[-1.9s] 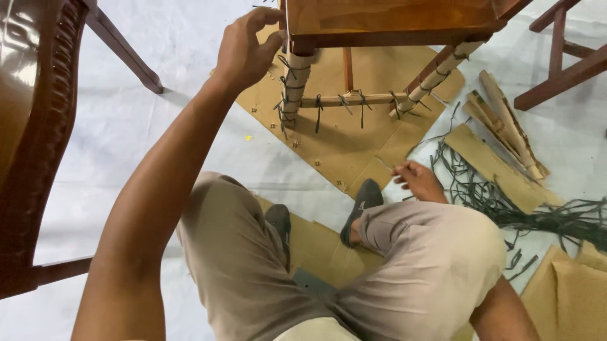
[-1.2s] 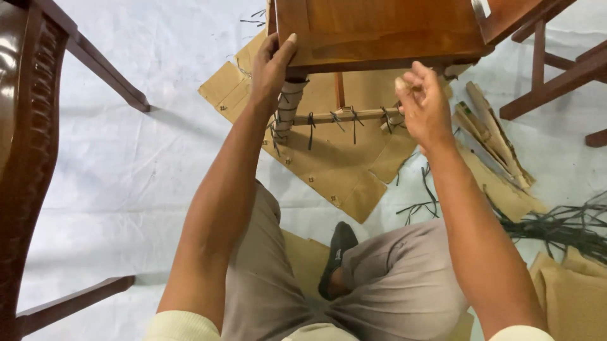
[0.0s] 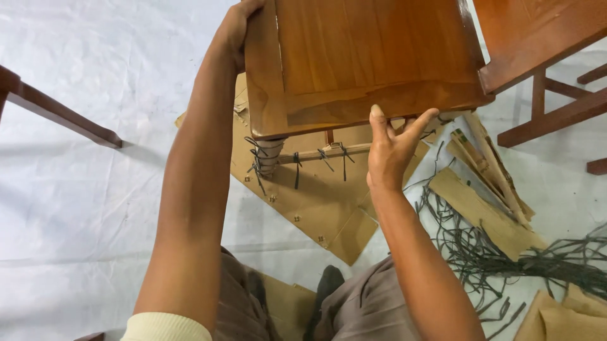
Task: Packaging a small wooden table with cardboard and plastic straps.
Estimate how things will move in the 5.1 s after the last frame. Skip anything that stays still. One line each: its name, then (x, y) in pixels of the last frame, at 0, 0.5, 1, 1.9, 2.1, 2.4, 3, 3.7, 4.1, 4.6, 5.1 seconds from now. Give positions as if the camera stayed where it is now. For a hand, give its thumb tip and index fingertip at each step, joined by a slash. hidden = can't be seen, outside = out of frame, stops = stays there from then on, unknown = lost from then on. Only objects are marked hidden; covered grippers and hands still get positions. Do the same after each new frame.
small wooden table with cardboard-wrapped legs: (365, 66) (369, 56) (381, 61) (367, 77) (366, 86) (362, 90) (354, 94) (278, 61) stops
left hand: outside/(279, 11) outside/(290, 9) (292, 23)/(302, 29) (332, 103)/(323, 104) (345, 123)/(334, 122) (350, 136)/(338, 133) (408, 178)/(389, 165) (440, 259)/(426, 255) (415, 274)/(414, 261) (412, 283)/(414, 270) (416, 279)/(418, 267)
right hand: (378, 110)/(435, 109) (411, 81)/(454, 69) (443, 75)/(474, 61) (483, 76)/(493, 58) (490, 81)/(496, 62) (489, 86)/(490, 74) (489, 129)/(479, 146) (494, 209)/(489, 202) (497, 229)/(494, 223) (499, 240)/(497, 231) (511, 261)/(513, 251)

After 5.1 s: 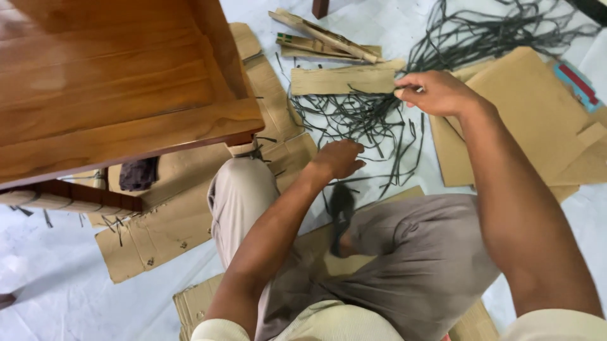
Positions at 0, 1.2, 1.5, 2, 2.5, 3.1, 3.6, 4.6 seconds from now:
large creased cardboard sheet with flaps: (526, 118) (526, 118) (526, 118) (526, 118) (531, 115) (521, 106) (484, 97) (437, 125)
left hand: (362, 166)/(359, 155) (337, 202)/(341, 177) (339, 200)/(343, 172) (342, 199)/(345, 172) (345, 200)/(348, 173) (343, 201)/(349, 173) (343, 200)/(345, 172) (366, 150)/(368, 152)
right hand: (400, 93)/(399, 84) (418, 164)/(417, 162) (442, 159)/(443, 156) (457, 163)/(459, 145) (458, 160)/(465, 142) (449, 154)/(455, 138) (416, 162)/(424, 140) (366, 199)/(365, 194)

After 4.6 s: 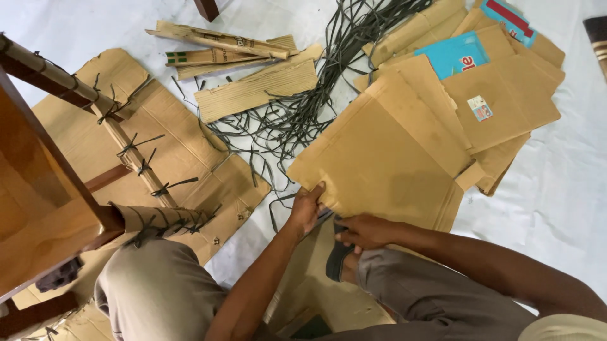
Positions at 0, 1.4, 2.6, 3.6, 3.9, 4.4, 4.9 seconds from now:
large creased cardboard sheet with flaps: (384, 156) (167, 199) outside outside outside outside outside
left hand: (321, 182)/(325, 182) (237, 248)/(238, 230) outside unknown
right hand: (337, 239)/(335, 228) (308, 195)/(303, 184) (151, 339)/(159, 328) (206, 207)/(233, 198) (182, 224)/(210, 223) (96, 168)/(91, 160) (113, 138)/(108, 129)

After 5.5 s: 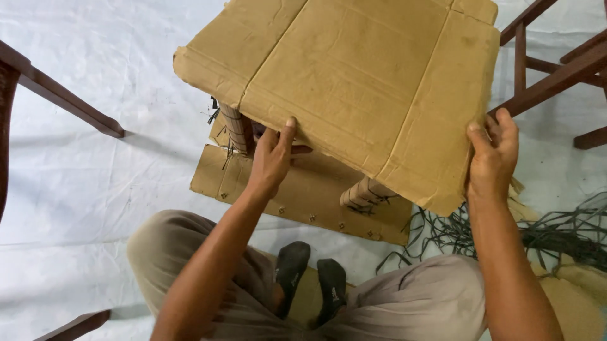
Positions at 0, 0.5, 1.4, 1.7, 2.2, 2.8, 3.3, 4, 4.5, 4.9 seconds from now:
large creased cardboard sheet with flaps: (351, 76) (353, 75) (353, 77) (342, 74) (348, 74) (345, 72) (342, 57) (326, 72) stops
left hand: (284, 118)/(292, 122) (283, 132)/(275, 116) (258, 20)/(230, 2) (245, 2)/(231, 17) (255, 6)/(235, 26) (292, 33)/(274, 8) (419, 165)/(454, 119) (453, 262)/(471, 249) (388, 237)/(396, 225) (387, 238)/(392, 224)
right hand: (477, 127)/(497, 111) (380, 189)/(399, 138) (431, 135)/(464, 116) (457, 127)/(454, 128) (478, 114)/(470, 118) (489, 103)/(476, 104) (496, 114)/(495, 96) (430, 207)/(436, 202) (411, 233)/(411, 236) (418, 243)/(425, 238)

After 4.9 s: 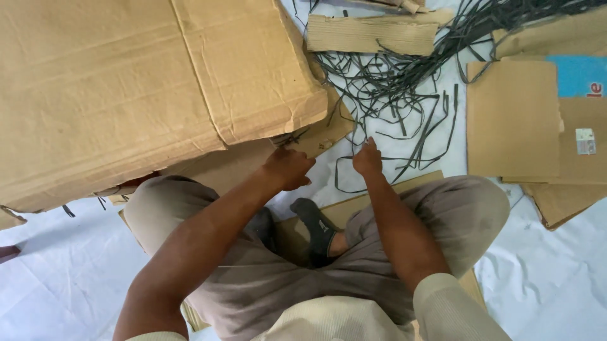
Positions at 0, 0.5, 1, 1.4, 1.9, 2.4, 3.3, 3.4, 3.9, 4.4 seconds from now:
black plastic strap: hidden (367, 129) (368, 137) (368, 136) (368, 136) (348, 137) (303, 133) (297, 136) (221, 195) (134, 241)
left hand: (308, 185)/(307, 168) (311, 184)/(309, 168) (311, 185)/(311, 167) (310, 186)/(311, 167) (310, 186)/(309, 168) (313, 182)/(316, 163) (299, 157)/(304, 152) (287, 154)/(294, 150) (190, 180)/(205, 185) (75, 227)/(96, 228)
right hand: (360, 152)/(365, 143) (358, 155)/(361, 145) (359, 157)/(361, 154) (362, 152)/(368, 148) (366, 149)/(367, 153) (347, 144)/(354, 145) (303, 145)/(300, 140) (298, 146)/(294, 148) (236, 211)/(238, 203) (153, 261)/(156, 251)

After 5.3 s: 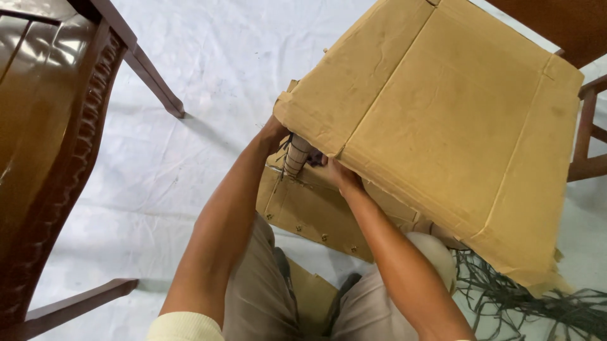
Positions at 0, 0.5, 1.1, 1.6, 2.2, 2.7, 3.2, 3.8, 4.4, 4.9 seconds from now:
black plastic strap: (321, 161) (290, 124) (250, 75) (260, 87) (357, 181) (356, 177) (350, 166) (346, 170) (347, 174) (340, 169)
left hand: (306, 113)/(306, 102) (302, 106)/(306, 105) (262, 78)/(273, 87) (271, 101)/(285, 109) (415, 206)/(406, 213) (422, 200)/(408, 202) (381, 178)/(385, 168) (381, 185)/(388, 174) (386, 188)/(395, 175) (382, 169)/(381, 161)
right hand: (330, 151)/(328, 164) (322, 142)/(323, 143) (332, 155)/(332, 156) (365, 178)/(366, 165) (421, 208)/(421, 195) (431, 214)/(430, 200) (441, 212)/(445, 207) (444, 213)/(447, 203) (444, 213)/(447, 203) (457, 233)/(454, 228)

